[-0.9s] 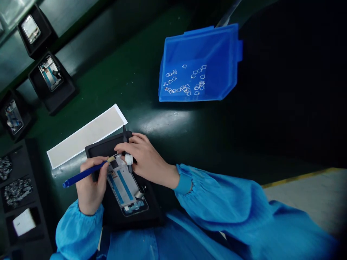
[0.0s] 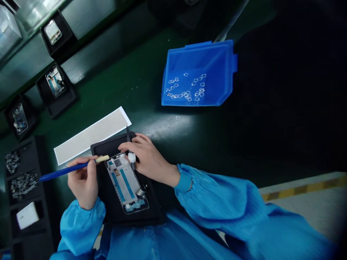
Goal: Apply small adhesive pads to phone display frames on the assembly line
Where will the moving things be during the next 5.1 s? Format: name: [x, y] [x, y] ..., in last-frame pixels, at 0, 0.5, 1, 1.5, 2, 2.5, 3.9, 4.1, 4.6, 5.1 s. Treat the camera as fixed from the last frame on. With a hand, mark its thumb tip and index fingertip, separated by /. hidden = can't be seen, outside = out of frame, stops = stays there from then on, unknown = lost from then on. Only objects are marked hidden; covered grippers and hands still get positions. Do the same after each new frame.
blue pen tool with cream tip: [74, 168] [123, 178] [123, 126] [126, 130] [126, 129] [106, 154] [120, 158] [121, 157] [119, 157] [105, 203]
black tweezers with white wrap: [131, 153] [157, 131] [139, 96] [135, 101] [135, 99] [144, 154] [139, 160] [141, 160] [137, 163] [134, 167]
left hand: [92, 160]/[89, 160] [113, 174]/[120, 163] [117, 129]/[121, 118] [119, 132]/[126, 122] [120, 132]/[125, 122] [110, 155]/[113, 156] [118, 161]/[118, 161] [118, 161]/[118, 160] [117, 161]/[118, 160] [106, 203]/[103, 187]
right hand: [128, 156]/[119, 152] [143, 128]/[133, 120] [122, 101]/[128, 103] [121, 105]/[128, 106] [118, 103]/[128, 106] [127, 156]/[135, 160] [125, 159]/[131, 165] [126, 159]/[132, 166] [125, 162]/[131, 167] [129, 160]/[120, 161]

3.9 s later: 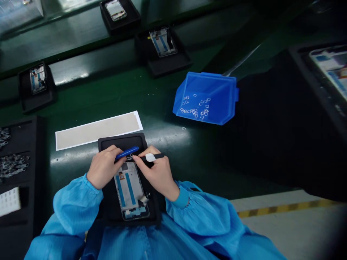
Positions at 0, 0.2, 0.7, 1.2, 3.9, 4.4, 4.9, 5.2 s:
blue pen tool with cream tip: [125, 154] [126, 154] [125, 153] [102, 197] outside [27, 174] [21, 185] [61, 193]
black tweezers with white wrap: [149, 157] [152, 158] [146, 160] [142, 163] hidden hidden hidden [102, 170]
black tray with phone display frame: [129, 182] [129, 182] [129, 182] [127, 185] [25, 90] stops
left hand: [123, 157]/[122, 157] [123, 157]/[122, 156] [122, 156]/[122, 156] [104, 197]/[101, 181] [2, 207]/[8, 200] [28, 175]/[29, 171] [28, 180]/[33, 176] [64, 186]/[67, 179]
right hand: [136, 155]/[140, 161] [136, 155]/[140, 162] [134, 157]/[139, 163] [137, 157]/[128, 156] unknown

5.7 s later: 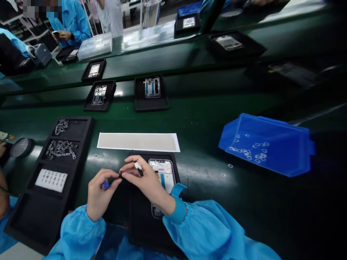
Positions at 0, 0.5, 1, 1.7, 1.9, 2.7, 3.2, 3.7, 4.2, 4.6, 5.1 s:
blue pen tool with cream tip: [105, 185] [67, 193] [99, 183] [117, 185] [125, 170] [151, 160] [155, 161] [160, 164] [158, 168] [162, 167] [139, 151]
black tweezers with white wrap: [138, 168] [142, 165] [146, 174] [172, 170] [183, 170] [181, 159] [177, 160] [178, 161] [177, 161] [178, 160] [175, 161]
left hand: [117, 176]/[116, 176] [82, 172]/[98, 177] [99, 176]/[113, 191] [134, 176]/[134, 177] [137, 169]/[132, 167] [163, 160]/[161, 156] [164, 164]/[163, 159] [170, 165]/[170, 161] [166, 167]/[169, 165] [169, 167]/[172, 164] [153, 155]/[155, 154]
right hand: [123, 175]/[126, 163] [131, 175]/[131, 162] [133, 181]/[131, 166] [154, 172]/[157, 162] [165, 173]/[169, 165] [183, 166]/[169, 153] [178, 168]/[167, 155] [177, 168]/[168, 155] [178, 167]/[168, 155] [178, 165]/[168, 156] [176, 168]/[167, 156]

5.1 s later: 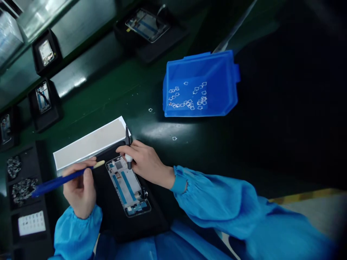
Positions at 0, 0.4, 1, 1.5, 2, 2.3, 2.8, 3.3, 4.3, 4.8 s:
blue pen tool with cream tip: [68, 178] [113, 186] [125, 143] [125, 143] [122, 144] [110, 162] [114, 159] [120, 160] [115, 213] [30, 119]
black tweezers with white wrap: [128, 152] [140, 151] [136, 112] [136, 113] [145, 120] [141, 165] [141, 160] [141, 163] [147, 171] [147, 162]
black tray with phone display frame: [128, 189] [128, 189] [128, 189] [128, 189] [128, 189] [128, 189] [128, 189] [128, 189] [131, 194] [47, 116]
left hand: [92, 168]/[91, 167] [109, 172]/[111, 161] [112, 140]/[121, 129] [111, 141]/[123, 129] [108, 141]/[118, 130] [112, 161]/[113, 164] [115, 162]/[114, 166] [117, 163]/[118, 162] [110, 213]/[102, 193] [41, 121]/[41, 118]
right hand: [132, 157]/[117, 152] [130, 148]/[119, 142] [120, 114]/[126, 115] [119, 118]/[131, 116] [124, 122]/[137, 124] [124, 165]/[135, 167] [125, 162]/[133, 164] [126, 163]/[134, 167] [131, 166]/[134, 164] unknown

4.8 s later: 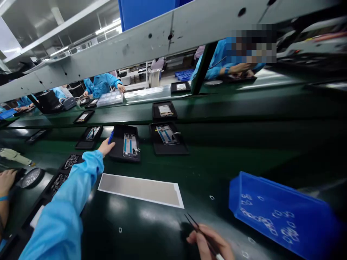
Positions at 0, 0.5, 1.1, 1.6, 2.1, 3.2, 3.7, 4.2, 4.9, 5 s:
blue pen tool with cream tip: [111, 136] [92, 138] [101, 172] [116, 232] [103, 217] [107, 242] [114, 253] [117, 235] [120, 221] [123, 216]
black tweezers with white wrap: [207, 254] [208, 243] outside [205, 247] outside [169, 259] [178, 257] [180, 257] outside outside
black tray with phone display frame: [126, 143] [106, 139] stops
black tray with phone display frame: [90, 136] [89, 134] outside outside outside stops
left hand: [116, 142]/[115, 140] [94, 141]/[90, 139] outside [120, 233]/[121, 227] [124, 225]/[119, 220] [109, 236]/[124, 246] [131, 233]/[134, 249] [130, 225]/[132, 239] [137, 220]/[131, 212] [139, 221]/[131, 213]

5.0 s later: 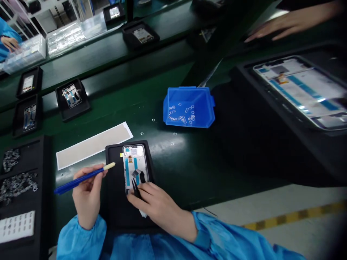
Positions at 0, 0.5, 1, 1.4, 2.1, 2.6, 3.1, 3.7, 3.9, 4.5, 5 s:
blue pen tool with cream tip: [85, 178] [101, 170] [109, 171] [117, 171] [127, 179] [121, 173] [92, 164] [132, 177] [125, 169] [128, 146] [127, 144]
black tweezers with white wrap: [139, 200] [152, 167] [141, 161] [141, 161] [141, 161] [139, 161] [140, 162] [145, 160] [163, 134] [137, 122] [152, 124]
left hand: [101, 172]/[92, 171] [114, 166]/[109, 163] [121, 167]/[119, 163] [126, 166]/[127, 164] [130, 170]/[133, 165] [129, 168]/[130, 162] [110, 160]/[106, 158] [118, 174]/[128, 165] [116, 167]/[126, 156] [123, 147]/[126, 140] [122, 145]/[124, 138]
right hand: [134, 199]/[125, 197] [148, 166]/[137, 162] [138, 160]/[131, 157] [137, 160]/[130, 156] [136, 159]/[131, 156] [138, 160]/[130, 156] [138, 161]/[130, 156] [139, 156]/[132, 155] [153, 130]/[144, 126] [125, 124]/[131, 127] [136, 123]/[142, 129]

